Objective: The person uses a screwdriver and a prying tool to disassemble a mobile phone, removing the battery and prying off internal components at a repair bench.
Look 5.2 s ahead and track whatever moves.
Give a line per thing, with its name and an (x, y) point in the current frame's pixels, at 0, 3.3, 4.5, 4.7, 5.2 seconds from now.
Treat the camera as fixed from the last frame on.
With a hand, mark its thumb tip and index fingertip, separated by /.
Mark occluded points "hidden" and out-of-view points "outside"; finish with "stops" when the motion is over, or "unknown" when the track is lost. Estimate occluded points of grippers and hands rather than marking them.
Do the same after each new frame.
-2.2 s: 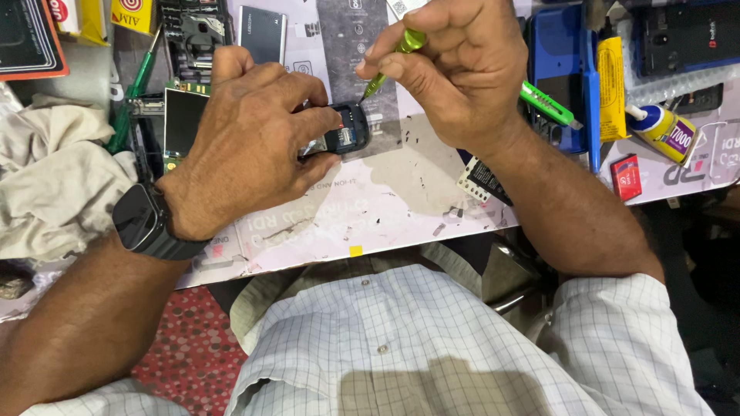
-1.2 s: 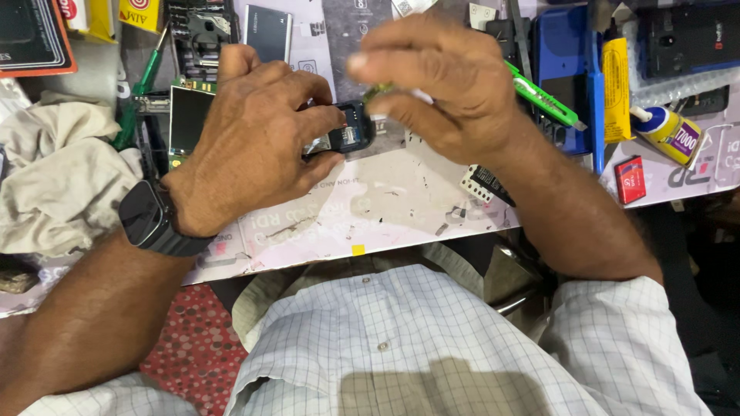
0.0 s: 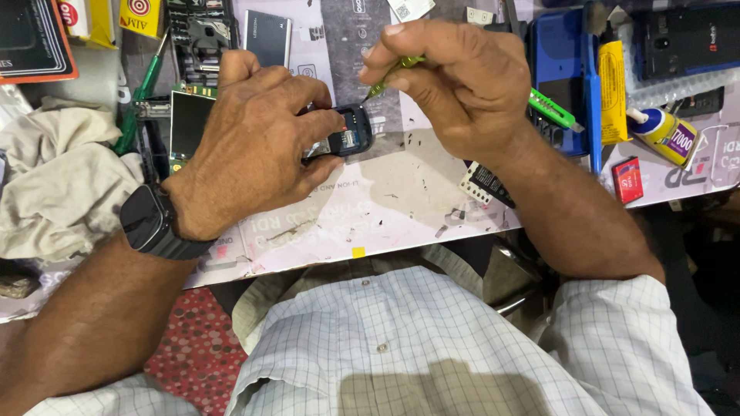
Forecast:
black keypad mobile phone: (342, 133) (339, 130) (322, 149) (322, 139) (341, 102)
yellow-green precision screwdriver: (395, 69) (463, 69) (435, 110) stops
left hand: (335, 165)/(336, 128) (336, 145)/(338, 110) (316, 175)/(304, 107) (326, 160)/(306, 104) (305, 93)/(290, 63)
right hand: (391, 74)/(389, 36) (423, 32)/(432, 43) (370, 197)/(349, 144) (344, 156)/(339, 123) (348, 159)/(325, 34)

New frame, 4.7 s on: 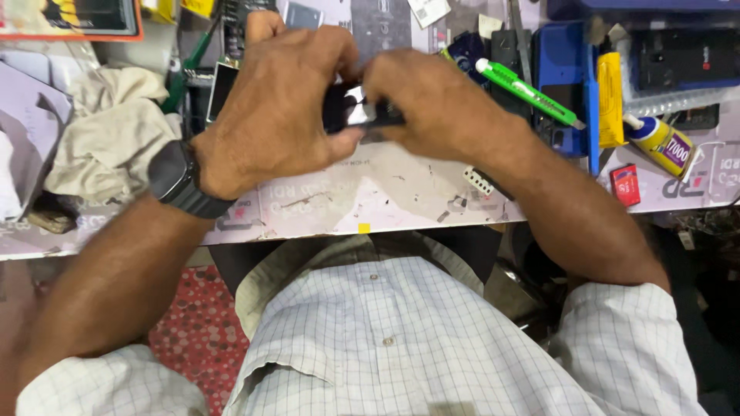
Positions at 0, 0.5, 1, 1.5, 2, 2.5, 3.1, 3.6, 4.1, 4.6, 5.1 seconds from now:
black keypad mobile phone: (354, 109) (382, 62) (382, 71) (383, 72) (379, 78) (371, 69) (368, 69) (369, 69) (370, 68) (372, 68) (369, 61)
left hand: (355, 128)/(347, 69) (357, 42)/(349, 14) (359, 73)/(341, 43) (366, 72)/(343, 47) (364, 79)/(340, 52) (356, 74)/(338, 40) (360, 68)/(333, 43) (359, 71)/(338, 39) (364, 70)/(351, 51) (359, 69)/(360, 55) (368, 67)/(365, 62)
right hand: (369, 131)/(371, 95) (381, 119)/(369, 10) (382, 115)/(356, 26) (384, 112)/(358, 31) (381, 114)/(360, 40) (376, 106)/(357, 41) (376, 106)/(356, 41) (375, 105)/(357, 41) (376, 100)/(358, 34) stops

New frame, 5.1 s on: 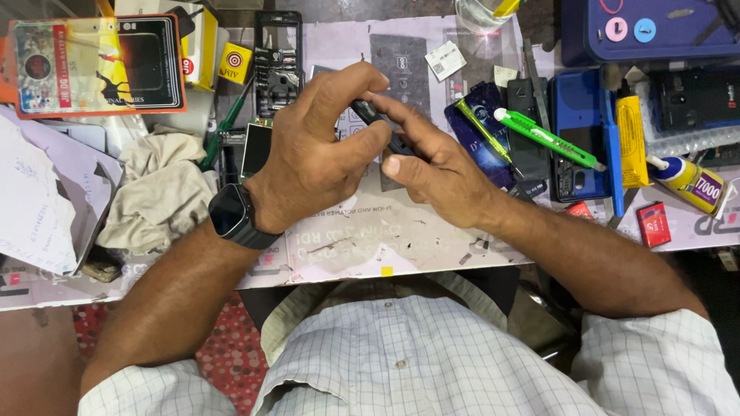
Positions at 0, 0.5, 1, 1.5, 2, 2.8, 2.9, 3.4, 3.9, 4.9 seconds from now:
black keypad mobile phone: (383, 127) (382, 123) (386, 136) (387, 137) (387, 140) (397, 143) (406, 121) (408, 177) (395, 144) (389, 142)
left hand: (381, 132)/(378, 131) (377, 140)/(382, 139) (386, 144)/(360, 118) (379, 141)/(348, 121) (381, 143)/(349, 122) (361, 136)/(360, 124) (360, 152)/(365, 153) (395, 193)/(403, 111) (380, 150)/(361, 128) (358, 136)/(356, 133)
right hand: (391, 163)/(373, 100) (392, 166)/(378, 99) (391, 170)/(374, 101) (390, 173)/(373, 105) (396, 172)/(375, 113) (399, 177)/(400, 100) (431, 146)/(434, 59) (417, 141)/(401, 109) (397, 186)/(374, 114) (391, 179)/(382, 93)

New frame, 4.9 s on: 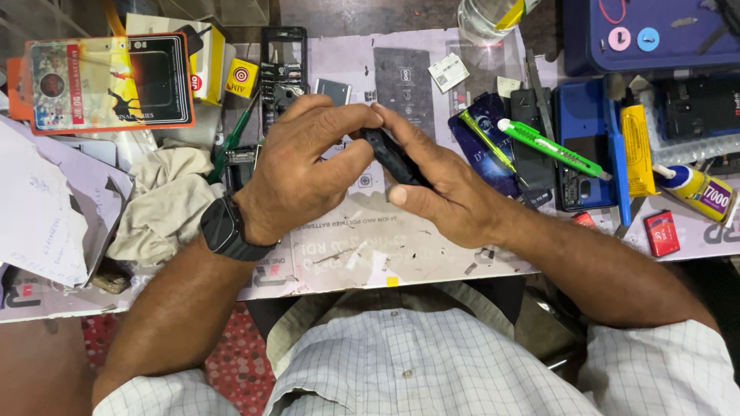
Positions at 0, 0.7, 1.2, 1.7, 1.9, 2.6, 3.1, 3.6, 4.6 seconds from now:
left hand: (362, 151)/(358, 150) (382, 170)/(363, 145) (387, 166)/(364, 149) (385, 167)/(367, 147) (384, 166)/(369, 148) (382, 170)/(376, 144) (391, 174)/(382, 152) (391, 185)/(388, 150) (402, 183)/(397, 161)

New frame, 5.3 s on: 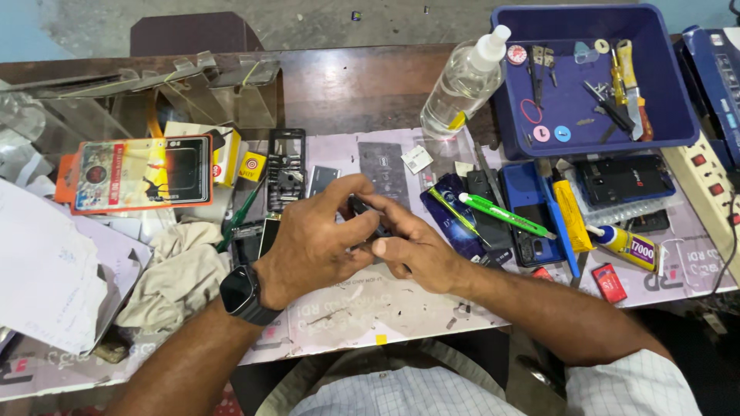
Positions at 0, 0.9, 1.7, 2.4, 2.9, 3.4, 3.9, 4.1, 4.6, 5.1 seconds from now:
black keypad mobile phone: (370, 215) (367, 224) (374, 214) (364, 210) (375, 216) (415, 212) (377, 206) (380, 202) (380, 194) (376, 221)
left hand: (367, 244)/(368, 224) (369, 237)/(355, 223) (363, 225)/(352, 207) (351, 210)/(345, 181) (359, 204)/(355, 187) (373, 211)/(358, 177) (353, 197)/(364, 186) (356, 194)/(359, 193) (336, 199)/(343, 180) (339, 207)/(349, 202)
right hand: (381, 245)/(363, 200) (378, 246)/(360, 200) (382, 252)/(370, 185) (371, 248)/(370, 196) (371, 244)/(369, 198) (401, 200)/(397, 178) (390, 222)/(378, 184) (398, 203)/(368, 192) (402, 206)/(364, 180) (417, 193)/(366, 196)

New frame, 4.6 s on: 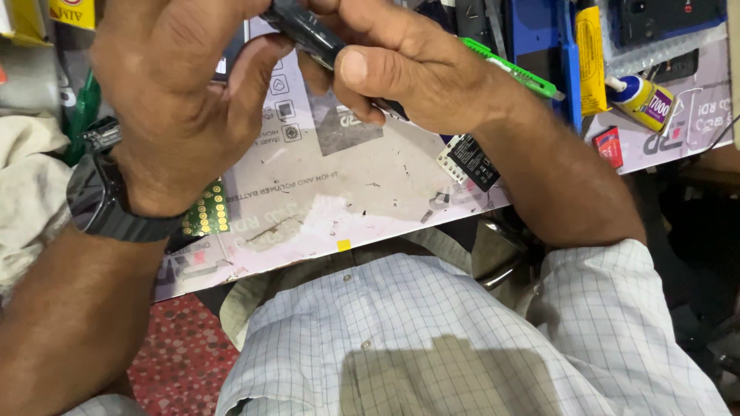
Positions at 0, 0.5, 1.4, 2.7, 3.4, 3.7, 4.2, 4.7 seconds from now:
black keypad mobile phone: (321, 44) (321, 94) (297, 43) (313, 44) (271, 49) (288, 45) (307, 69) (308, 72)
left hand: (249, 56)/(244, 13) (259, 73)/(270, 61) (214, 20)/(240, 6) (240, 24)/(258, 6) (172, 38)/(207, 16) (191, 46)/(222, 15) (272, 61)/(245, 28) (264, 65)/(254, 52)
right hand: (359, 65)/(294, 19) (386, 38)/(304, 51) outside/(383, 15) (374, 92)/(382, 73) (418, 95)/(416, 94) (413, 112)/(415, 107) (323, 127)/outside (331, 131)/(287, 7)

